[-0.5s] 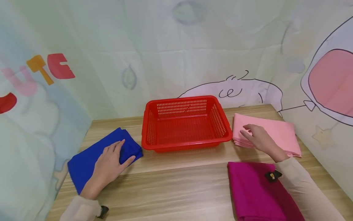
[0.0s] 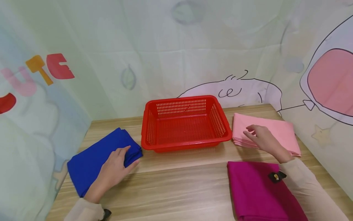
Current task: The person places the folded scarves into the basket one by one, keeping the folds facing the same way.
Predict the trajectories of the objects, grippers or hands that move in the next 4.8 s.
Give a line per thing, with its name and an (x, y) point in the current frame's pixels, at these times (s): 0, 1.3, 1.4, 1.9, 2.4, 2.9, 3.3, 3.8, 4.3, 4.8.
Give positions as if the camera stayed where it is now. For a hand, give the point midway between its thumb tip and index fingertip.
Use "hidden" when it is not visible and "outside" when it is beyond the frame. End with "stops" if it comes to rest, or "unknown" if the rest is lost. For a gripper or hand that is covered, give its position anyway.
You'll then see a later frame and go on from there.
left hand: (129, 152) (151, 158) (152, 158) (144, 157) (134, 146) (133, 137) (136, 133) (136, 130) (136, 127) (137, 125)
right hand: (237, 130) (243, 132) (245, 133) (253, 138) (256, 144) (252, 150) (243, 160) (231, 171) (222, 185) (223, 188)

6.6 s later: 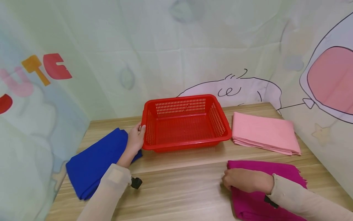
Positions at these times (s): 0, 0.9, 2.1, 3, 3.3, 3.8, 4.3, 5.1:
folded magenta scarf: (267, 192) (259, 190) (246, 190) (235, 189) (230, 190) (222, 190) (217, 190) (210, 191)
right hand: (224, 187) (217, 185) (206, 185) (193, 189) (188, 190) (182, 193) (177, 195) (170, 195)

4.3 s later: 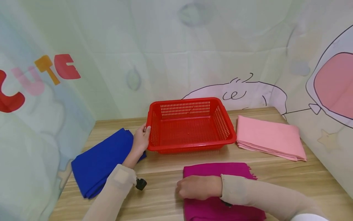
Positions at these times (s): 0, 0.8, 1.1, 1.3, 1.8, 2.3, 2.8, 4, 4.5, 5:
folded magenta scarf: (221, 193) (214, 193) (212, 194) (211, 194) (210, 193) (209, 193) (208, 193) (202, 194) stops
right hand: (181, 196) (174, 196) (172, 197) (171, 197) (170, 198) (169, 198) (168, 198) (161, 199) (160, 200) (160, 193)

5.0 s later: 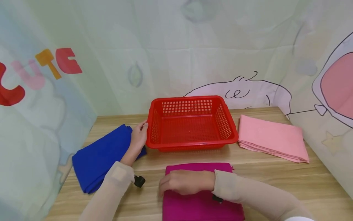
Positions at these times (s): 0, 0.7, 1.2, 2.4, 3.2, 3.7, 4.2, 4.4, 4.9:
left hand: (141, 121) (136, 129) (137, 135) (148, 153) (157, 166) (160, 172) (163, 180) (165, 182) (166, 182)
right hand: (160, 191) (169, 184) (187, 174) (217, 161) (224, 176) (223, 183) stops

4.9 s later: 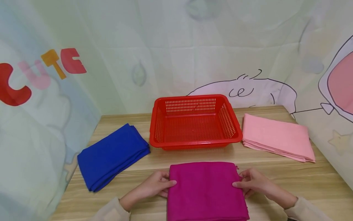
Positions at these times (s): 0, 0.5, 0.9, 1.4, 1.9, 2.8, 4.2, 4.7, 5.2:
folded magenta scarf: (206, 191) (206, 191) (206, 191) (207, 191) (207, 189) (208, 187) (207, 175) (205, 168) (203, 161)
left hand: (169, 181) (170, 182) (170, 181) (170, 180) (170, 179) (169, 177) (164, 164) (162, 157) (159, 148)
right hand: (228, 183) (225, 184) (225, 182) (226, 181) (227, 179) (230, 177) (232, 161) (229, 153) (226, 147)

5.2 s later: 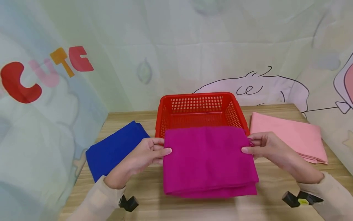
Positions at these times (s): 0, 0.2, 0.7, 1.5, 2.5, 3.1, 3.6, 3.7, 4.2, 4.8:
folded magenta scarf: (209, 160) (208, 157) (208, 148) (206, 134) (202, 120) (202, 116) (201, 113) (201, 113) (200, 114) (199, 117)
left hand: (165, 147) (164, 144) (162, 133) (162, 120) (161, 108) (162, 104) (163, 102) (163, 102) (166, 103) (168, 104)
right hand: (233, 147) (232, 143) (232, 134) (229, 122) (223, 109) (222, 106) (220, 102) (220, 101) (216, 103) (214, 104)

